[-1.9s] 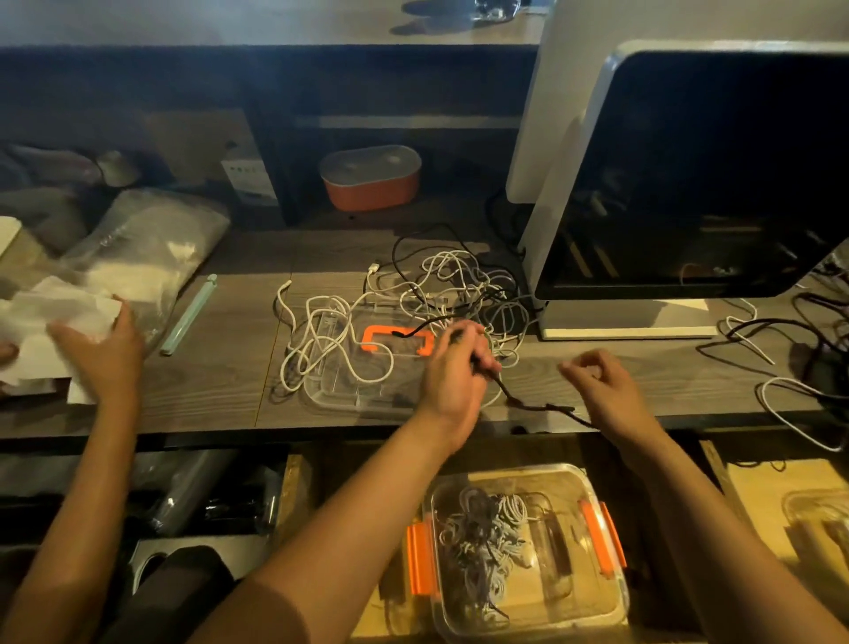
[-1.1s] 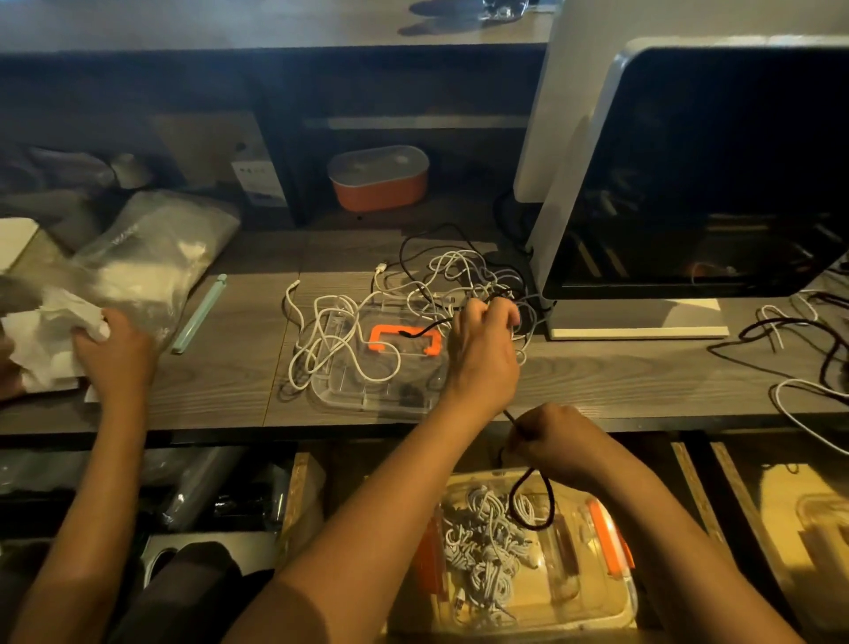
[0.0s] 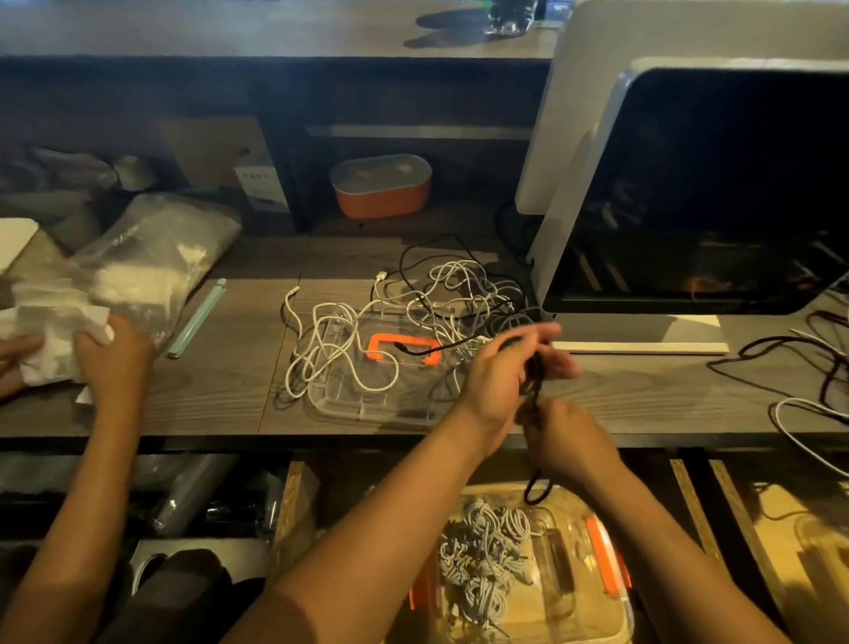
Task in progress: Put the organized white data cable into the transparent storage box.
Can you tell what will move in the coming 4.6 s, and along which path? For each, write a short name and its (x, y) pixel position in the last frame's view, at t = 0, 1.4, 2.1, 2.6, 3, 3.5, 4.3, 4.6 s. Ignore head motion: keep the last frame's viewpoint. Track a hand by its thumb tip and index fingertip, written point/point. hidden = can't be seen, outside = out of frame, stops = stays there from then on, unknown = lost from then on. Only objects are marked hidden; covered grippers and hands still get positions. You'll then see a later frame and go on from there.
black data cable: (535, 385) (515, 388) (513, 318) (505, 390) (537, 372) (509, 357) (482, 411) (498, 403)
left hand: (530, 338)/(559, 331) (483, 412)/(498, 408) (498, 276)/(524, 266) (510, 347)/(497, 372) (499, 413)/(523, 395) (510, 309)/(527, 307) (501, 346)/(529, 408) (481, 360)/(498, 385)
right hand: (520, 413)/(519, 415) (552, 378)/(537, 361) (486, 389)/(469, 409) (531, 378)/(527, 385) (557, 342)/(550, 347) (489, 377)/(476, 420) (476, 423)/(471, 410) (485, 395)/(484, 399)

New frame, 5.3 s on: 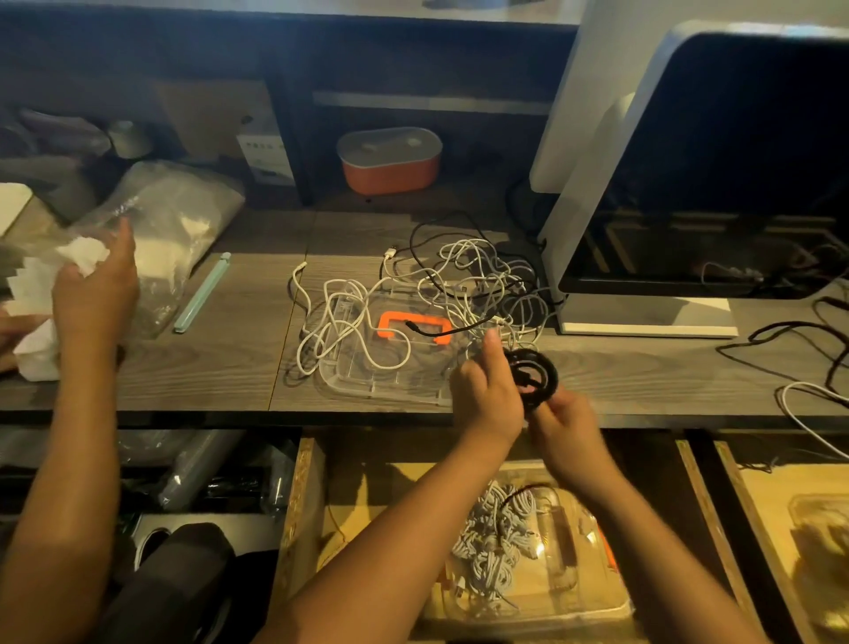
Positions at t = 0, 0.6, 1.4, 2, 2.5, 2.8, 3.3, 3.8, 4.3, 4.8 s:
black data cable: (529, 377) (510, 402) (485, 384) (513, 433) (481, 380) (497, 356) (514, 370) (538, 385) (522, 385) (543, 390)
left hand: (488, 319)/(506, 356) (508, 351)/(502, 390) (442, 343)/(473, 373) (511, 367)/(498, 418) (470, 355)/(507, 377) (502, 353)/(533, 365) (506, 340)/(540, 362) (539, 326)/(552, 362) (522, 331)/(547, 367) (526, 316)/(553, 372)
right hand: (516, 393)/(505, 412) (495, 424)/(499, 429) (468, 438)/(455, 437) (532, 405)/(535, 406) (502, 391)/(507, 396) (536, 387)/(516, 367) (538, 379)/(536, 404) (574, 404)/(565, 395) (556, 403)/(534, 412) (556, 432)/(539, 420)

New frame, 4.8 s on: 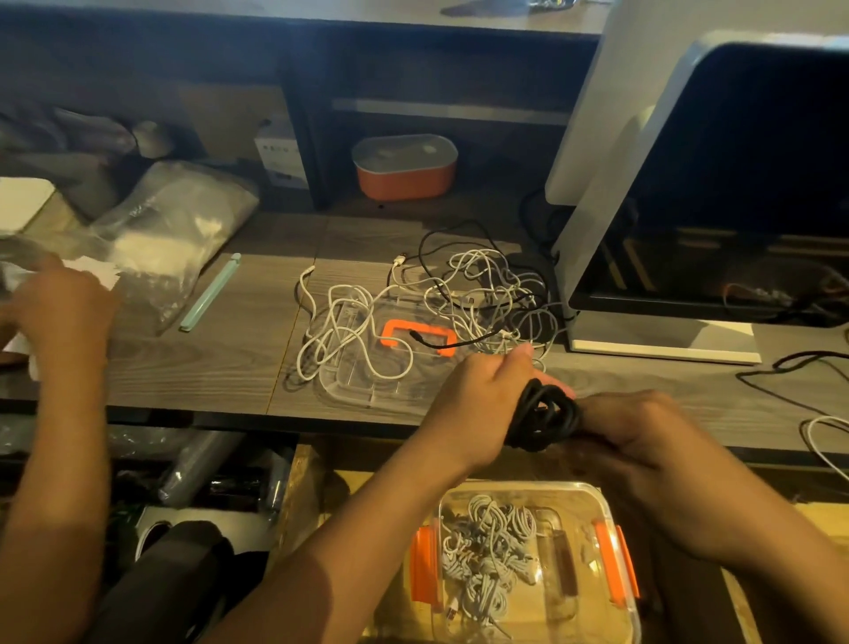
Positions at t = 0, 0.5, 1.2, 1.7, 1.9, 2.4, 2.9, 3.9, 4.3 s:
black data cable: (541, 416) (522, 400) (508, 411) (510, 423) (502, 436) (497, 443) (483, 436) (503, 446) (492, 446)
left hand: (528, 335)/(556, 395) (490, 345)/(520, 377) (473, 354)/(494, 387) (467, 369)/(510, 392) (467, 383)/(498, 412) (470, 395)/(485, 440) (446, 403)/(483, 409) (469, 393)/(498, 431) (463, 386)/(473, 416)
right hand: (550, 466)/(535, 449) (534, 411)/(514, 385) (508, 414)/(489, 425) (515, 434)/(503, 425) (503, 445)/(504, 426) (504, 444)/(497, 435) (494, 440)/(482, 418) (512, 450)/(493, 434) (518, 429)/(502, 430)

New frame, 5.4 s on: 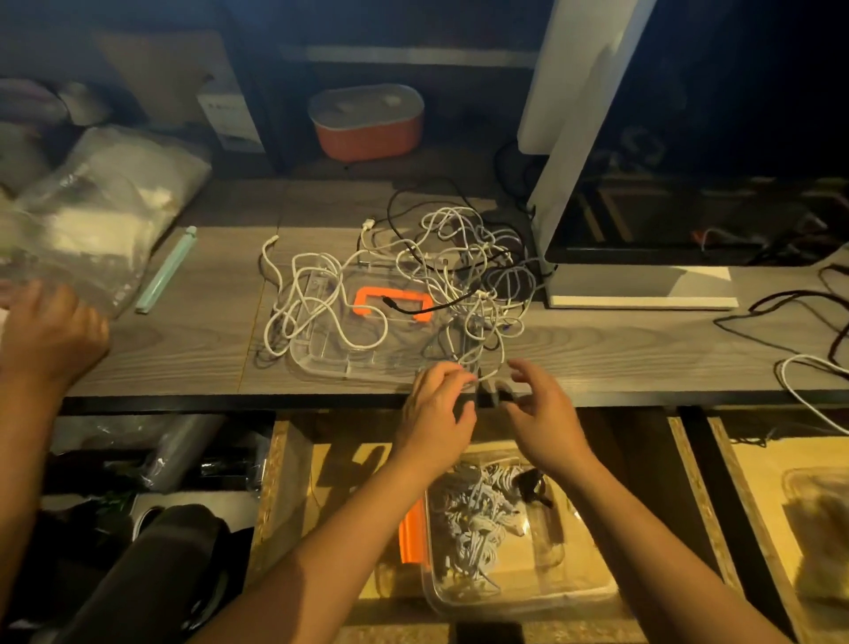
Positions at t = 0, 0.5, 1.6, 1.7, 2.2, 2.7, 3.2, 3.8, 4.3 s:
white data cable: (480, 339) (514, 353) (512, 346) (524, 331) (541, 326) (560, 322) (530, 339) (588, 318) (566, 296)
left hand: (469, 396)/(474, 373) (486, 373)/(525, 318) (487, 276)/(485, 279) (487, 276)/(489, 274) (501, 340)/(511, 321) (521, 322)/(513, 319) (521, 290)/(511, 290) (492, 276)/(502, 265) (476, 250)/(489, 249)
right hand: (503, 396)/(505, 354) (508, 359)/(507, 379) (514, 375)/(524, 382) (525, 347)/(524, 364) (552, 345)/(547, 349) (555, 317)/(533, 303) (533, 362)/(542, 364) (601, 260)/(589, 264) (547, 280)/(532, 258)

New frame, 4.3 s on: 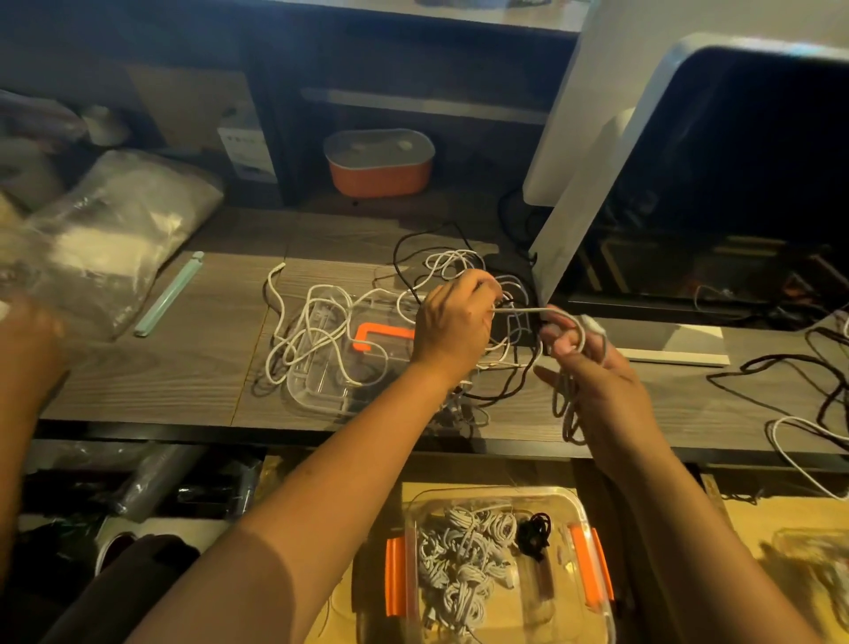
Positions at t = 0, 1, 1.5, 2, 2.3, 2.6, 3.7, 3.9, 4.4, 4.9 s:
white data cable: (568, 352) (603, 414) (609, 395) (568, 404) (539, 394) (478, 446) (485, 437) (499, 447) (531, 392) (469, 449)
left hand: (482, 301)/(494, 299) (549, 344)/(525, 359) (615, 422)/(605, 450) (539, 423)/(528, 439) (527, 359)/(552, 336) (516, 310)/(523, 333) (474, 339)/(471, 335) (508, 385)/(496, 367) (486, 411)/(512, 395) (476, 334)/(487, 325)
right hand: (551, 337)/(537, 315) (608, 427)/(661, 364) (619, 396)/(610, 387) (589, 395)/(587, 397) (520, 432)/(529, 466) (466, 480)/(472, 493) (478, 441)/(471, 456) (501, 439)/(495, 445) (555, 394)/(547, 396) (468, 431)/(455, 426)

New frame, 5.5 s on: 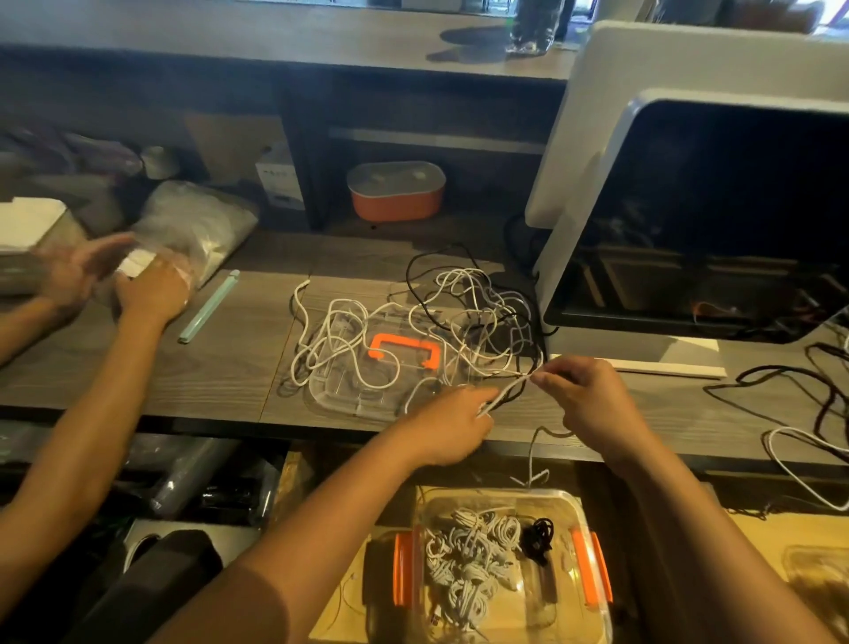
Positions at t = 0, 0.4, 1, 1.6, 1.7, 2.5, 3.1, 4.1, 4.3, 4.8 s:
white data cable: (520, 386) (500, 403) (514, 414) (494, 412) (500, 419) (492, 428) (494, 437) (507, 402) (509, 407) (503, 400)
left hand: (493, 410)/(514, 398) (493, 335)/(519, 332) (509, 387)/(496, 393) (496, 369)/(527, 362) (492, 369)/(516, 361) (499, 359)/(541, 421) (501, 400)/(519, 418) (495, 371)/(502, 414) (503, 364)/(511, 396) (494, 361)/(503, 400)
right hand: (530, 368)/(522, 376) (481, 415)/(467, 437) (536, 402)/(531, 411) (512, 405)/(503, 437) (487, 427)/(468, 439) (494, 425)/(486, 417) (499, 426)/(492, 434) (499, 400)/(495, 425) (514, 394)/(509, 412) (492, 393)/(486, 412)

